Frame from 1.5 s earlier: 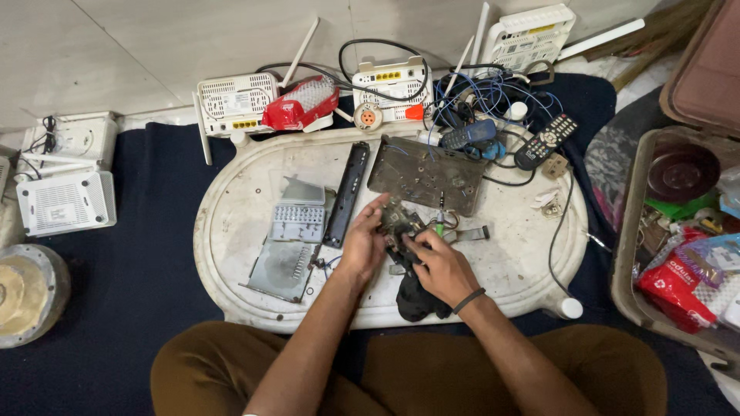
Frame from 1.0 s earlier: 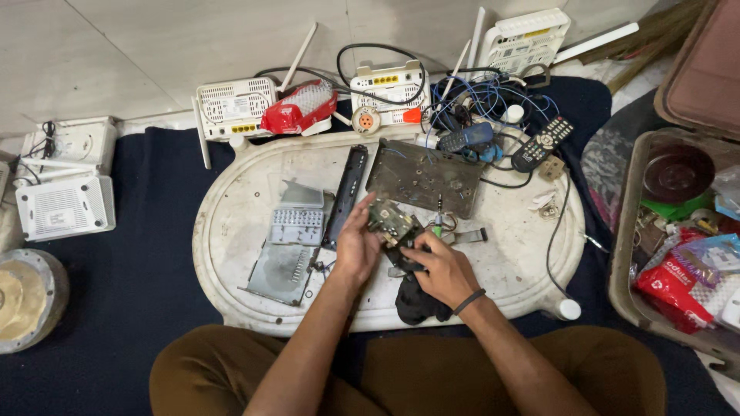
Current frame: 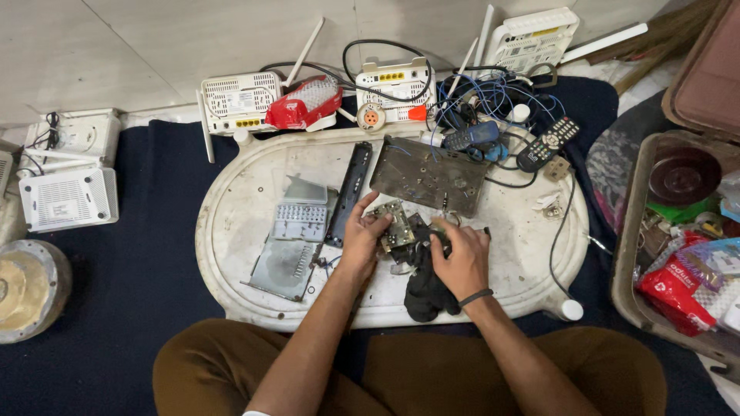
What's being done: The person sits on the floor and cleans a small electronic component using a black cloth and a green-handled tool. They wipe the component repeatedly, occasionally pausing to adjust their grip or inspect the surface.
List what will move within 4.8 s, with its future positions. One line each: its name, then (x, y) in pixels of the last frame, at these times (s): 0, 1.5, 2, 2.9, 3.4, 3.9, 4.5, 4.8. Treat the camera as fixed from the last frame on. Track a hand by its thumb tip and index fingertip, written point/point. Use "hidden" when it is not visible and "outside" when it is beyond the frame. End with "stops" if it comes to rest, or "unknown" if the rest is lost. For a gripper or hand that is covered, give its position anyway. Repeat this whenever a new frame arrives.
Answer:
small green circuit board: (391, 225) (408, 234) (404, 231) (402, 224) (385, 219) (397, 215) (390, 206) (402, 209)
black cloth: (428, 287) (422, 294) (423, 292) (424, 291) (424, 291) (401, 283) (414, 252) (498, 212)
left hand: (390, 219)/(378, 194) (411, 236)/(409, 214) (406, 233)/(404, 209) (395, 222)/(396, 206) (377, 216)/(382, 202) (391, 212)/(400, 197) (383, 208)/(375, 189) (397, 212)/(387, 190)
right hand: (431, 237)/(434, 219) (424, 238)/(427, 232) (414, 244)/(424, 234) (401, 269)/(429, 203) (418, 246)/(419, 221) (397, 285)/(423, 213) (429, 257)/(422, 223) (484, 229)/(488, 203)

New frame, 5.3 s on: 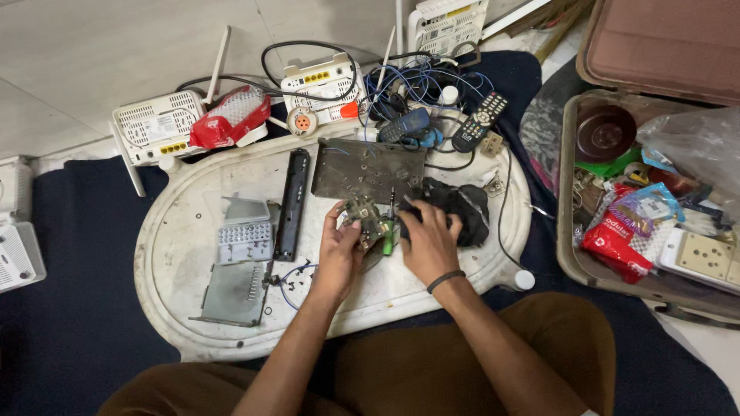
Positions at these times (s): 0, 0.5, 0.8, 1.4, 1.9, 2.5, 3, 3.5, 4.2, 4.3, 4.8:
small green circuit board: (363, 221) (359, 223) (350, 220) (346, 223) (335, 220) (336, 226) (370, 233) (368, 236) stops
black cloth: (462, 211) (464, 216) (458, 227) stops
green-handled screwdriver: (390, 230) (390, 230) (390, 230) (390, 230) (390, 230) (383, 246) hidden hidden hidden (388, 228) (388, 228)
thin blue wire with small component: (289, 277) (289, 277) (289, 277) (289, 277) (289, 277) hidden hidden hidden (328, 256) (331, 256) (323, 249)
left hand: (357, 225)/(347, 202) (355, 225)/(345, 204) (340, 226)/(329, 204) (336, 229)/(328, 205) (325, 226)/(317, 202) (327, 231)/(325, 200) (307, 252)/(313, 239) (314, 265)/(317, 266) (334, 251)/(331, 247) (335, 249)/(332, 247) (297, 215)/(299, 211)
right hand: (403, 241)/(402, 212) (393, 242)/(388, 219) (404, 236)/(397, 227) (394, 262)/(374, 249) (358, 286)/(352, 271) (370, 250)/(373, 224) (381, 247)/(386, 225) (378, 246)/(386, 223) (359, 266)/(357, 241) (354, 277)/(349, 252) (355, 284)/(347, 257)

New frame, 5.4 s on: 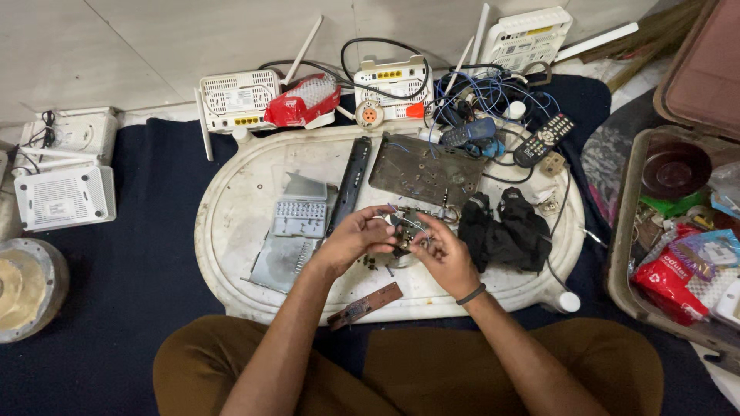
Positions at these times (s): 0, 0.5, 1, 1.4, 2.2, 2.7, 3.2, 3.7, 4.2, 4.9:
long black plastic panel: (351, 185) (351, 185) (351, 185) (351, 185) (360, 193) (359, 209) (353, 205) (342, 198) stops
thin blue wire with small component: (405, 223) (411, 234) (402, 246) (405, 249) (413, 235) (397, 239) (399, 239) (371, 239) (365, 244) (363, 248)
left hand: (391, 229)/(396, 211) (392, 226)/(393, 235) (380, 218)/(390, 234) (372, 212)/(372, 196) (359, 247)/(349, 233) (362, 269)/(370, 257) (354, 249)/(358, 240) (368, 250)/(368, 233) (362, 243)/(369, 236) (359, 254)/(367, 244)
right hand: (414, 250)/(419, 218) (410, 247)/(417, 216) (416, 249)/(418, 236) (407, 247)/(413, 236) (411, 237)/(414, 229) (399, 246)/(403, 233) (402, 245)/(405, 235) (379, 244)/(378, 235) (386, 245)/(378, 238) (375, 252)/(372, 245)

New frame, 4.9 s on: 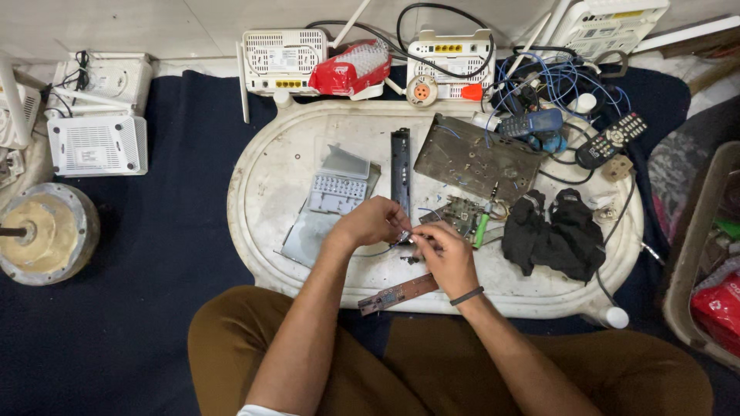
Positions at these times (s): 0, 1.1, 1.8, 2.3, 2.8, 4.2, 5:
small green circuit board: (461, 215) (461, 215) (461, 215) (469, 217) (475, 219) (480, 213) (480, 213)
thin blue wire with small component: (406, 236) (410, 226) (435, 201) (383, 173) (388, 169) (404, 193) (431, 215)
left hand: (396, 239)/(405, 229) (392, 177)/(393, 168) (399, 195)/(404, 178) (398, 182)/(405, 185) (404, 189)/(411, 197) (411, 196)/(393, 182) (408, 219)/(415, 216)
right hand: (415, 240)/(413, 232) (412, 243)/(418, 226) (454, 218)/(439, 217) (436, 231)/(438, 222) (440, 235)/(441, 222) (435, 258)/(439, 254) (449, 216)/(449, 212)

